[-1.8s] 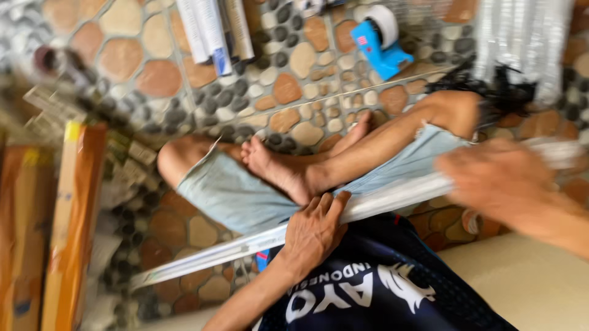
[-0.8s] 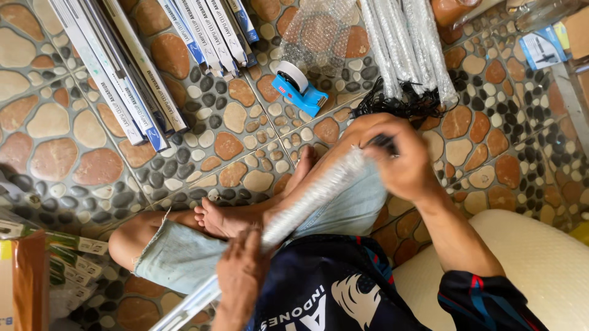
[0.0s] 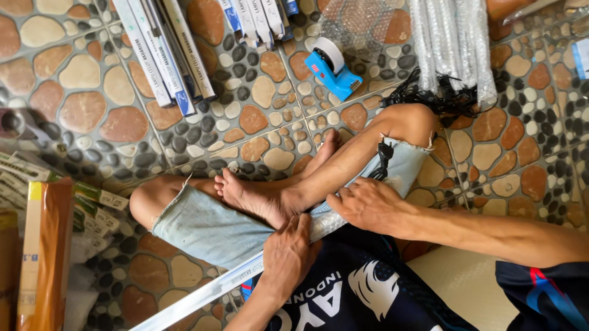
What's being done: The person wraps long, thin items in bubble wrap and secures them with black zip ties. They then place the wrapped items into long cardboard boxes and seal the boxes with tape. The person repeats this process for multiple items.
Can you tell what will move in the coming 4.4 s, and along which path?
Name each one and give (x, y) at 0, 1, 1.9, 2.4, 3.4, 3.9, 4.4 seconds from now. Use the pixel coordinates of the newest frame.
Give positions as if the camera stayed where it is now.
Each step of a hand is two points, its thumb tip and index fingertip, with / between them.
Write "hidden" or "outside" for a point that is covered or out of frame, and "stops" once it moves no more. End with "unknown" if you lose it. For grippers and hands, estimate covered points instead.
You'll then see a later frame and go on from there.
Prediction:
long white and blue lamp box: (214, 291) (205, 277) (200, 282) (192, 295) (219, 291) (207, 285) (202, 303)
bubble-wrapped tube lamp with black cord: (327, 223) (338, 224) (330, 187) (327, 219) (338, 239) (327, 244) (334, 241)
left hand: (318, 245)/(307, 231) (305, 239)/(306, 234) (294, 226)/(284, 221) (304, 251)/(298, 233) (322, 262)/(318, 245) (313, 265)/(312, 242) (311, 268)/(311, 248)
right hand: (347, 199)/(346, 209) (360, 216)/(339, 207) (373, 183)/(378, 178) (330, 269)/(310, 210) (333, 230)/(338, 233) (328, 262)/(323, 236) (329, 256)/(335, 245)

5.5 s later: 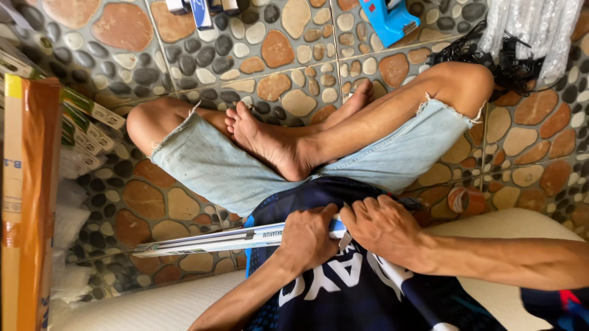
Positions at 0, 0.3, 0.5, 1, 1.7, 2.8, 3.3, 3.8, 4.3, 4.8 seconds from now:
long white and blue lamp box: (239, 239) (233, 228) (233, 233) (230, 233) (226, 245) (221, 230) (228, 237) (235, 243) (236, 253) (232, 229)
bubble-wrapped tube lamp with black cord: (352, 216) (351, 219) (352, 228) (350, 230) hidden (336, 215) hidden hidden hidden hidden
left hand: (351, 236)/(333, 226) (326, 230)/(326, 217) (329, 236)/(329, 221) (339, 238)/(332, 220) (344, 258)/(323, 245) (311, 242)/(317, 227) (319, 257)/(324, 240) (339, 265)/(332, 251) (338, 284)/(330, 271) (346, 248)/(318, 232)
right hand: (356, 213)/(357, 224) (369, 203)/(366, 198) (375, 205)/(377, 222) (356, 260)/(357, 228) (338, 247)/(341, 254) (348, 227)/(335, 197) (339, 254)/(343, 245) (344, 245)/(355, 254) (323, 260)/(325, 268) (340, 272)/(335, 228)

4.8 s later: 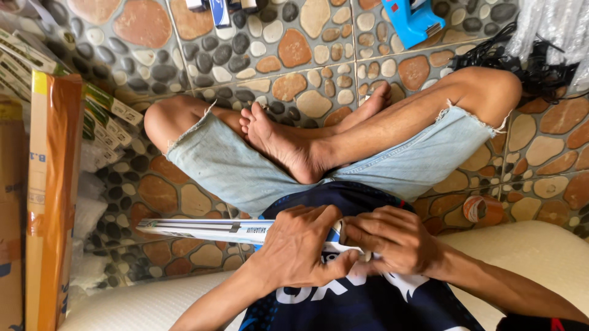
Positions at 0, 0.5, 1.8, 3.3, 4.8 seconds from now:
long white and blue lamp box: (244, 232) (238, 226) (246, 214) (267, 198) outside
left hand: (359, 258)/(330, 239) (348, 238)/(330, 223) (374, 261)/(333, 222) (396, 256)/(353, 212) (360, 119)/(355, 128)
right hand: (351, 280)/(348, 235) (350, 242)/(346, 225) (350, 229)/(347, 221) (368, 213)/(371, 206) (477, 54)/(481, 42)

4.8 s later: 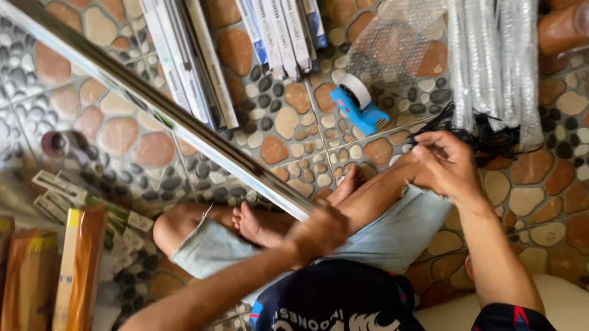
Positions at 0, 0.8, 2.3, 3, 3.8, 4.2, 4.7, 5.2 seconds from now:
long white and blue lamp box: (161, 109) (177, 22) (188, 65) stops
long white and blue lamp box: hidden outside (228, 282) (201, 301) (178, 308) (175, 323) (176, 318) (176, 318)
bubble-wrapped tube lamp with black cord: (528, 69) (528, 69) (532, 78) (328, 181) (373, 218) (349, 228) (304, 228) (301, 231)
left hand: (337, 210)/(334, 219) (242, 156)/(242, 140) (294, 243)/(280, 223) (246, 230)/(229, 221) (214, 255)/(204, 245) (219, 267)/(205, 239) (159, 217)/(182, 213) (176, 211)/(177, 220)
right hand: (415, 154)/(417, 144) (295, 51)/(311, 40) (524, 113)/(541, 109) (445, 243)/(438, 222) (463, 254)/(454, 221) (454, 244)/(451, 223) (390, 261)/(393, 268) (380, 259)/(379, 248)

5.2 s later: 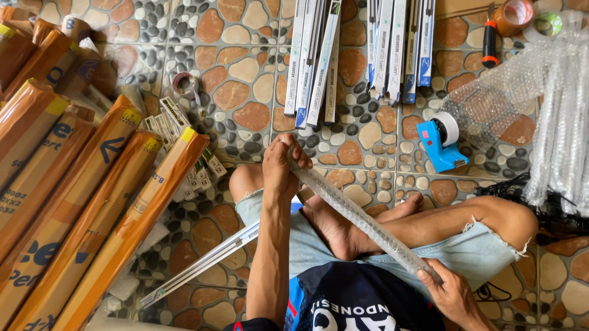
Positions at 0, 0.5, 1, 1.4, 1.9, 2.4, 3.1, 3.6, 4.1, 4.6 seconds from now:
bubble-wrapped tube lamp with black cord: (361, 219) (346, 212) (360, 216) (365, 215) (362, 213) (364, 216) (369, 224) (335, 166) (374, 217) (398, 241)
blue tape dispenser: (441, 143) (441, 143) (437, 141) (402, 145) stops
left hand: (292, 145)/(293, 150) (286, 142)/(287, 143) (287, 132)/(295, 122) (308, 144)/(304, 127) (309, 143)/(300, 138) (315, 148)/(308, 141) (323, 150)/(326, 141) (320, 155)/(322, 148) (332, 174)/(329, 160) (327, 163)/(319, 181)
right hand: (422, 278)/(420, 270) (399, 283)/(406, 276) (433, 157)/(452, 149) (413, 160)/(417, 161) (422, 179)/(429, 182) (315, 160)/(336, 155) (330, 164)/(336, 174) (330, 169)/(338, 165) (336, 179)/(340, 173) (333, 190)/(343, 182)

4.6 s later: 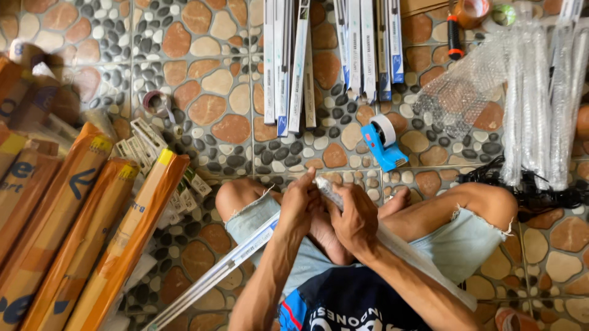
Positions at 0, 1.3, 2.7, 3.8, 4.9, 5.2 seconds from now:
long white and blue lamp box: (219, 271) (219, 271) (211, 283) (258, 295) (245, 276) (239, 269)
bubble-wrapped tube lamp with black cord: (396, 244) (334, 206) (436, 226) (425, 242) (364, 196) (355, 176)
left hand: (315, 174)/(309, 194) (319, 199)/(313, 191) (301, 254)/(300, 222) (353, 277)/(354, 256) (312, 255)/(308, 234) (307, 240)/(303, 217)
right hand: (324, 201)/(334, 191) (315, 219)/(325, 201) (320, 249)/(315, 242) (442, 249)/(416, 236) (477, 227)/(470, 215) (463, 224)/(462, 218)

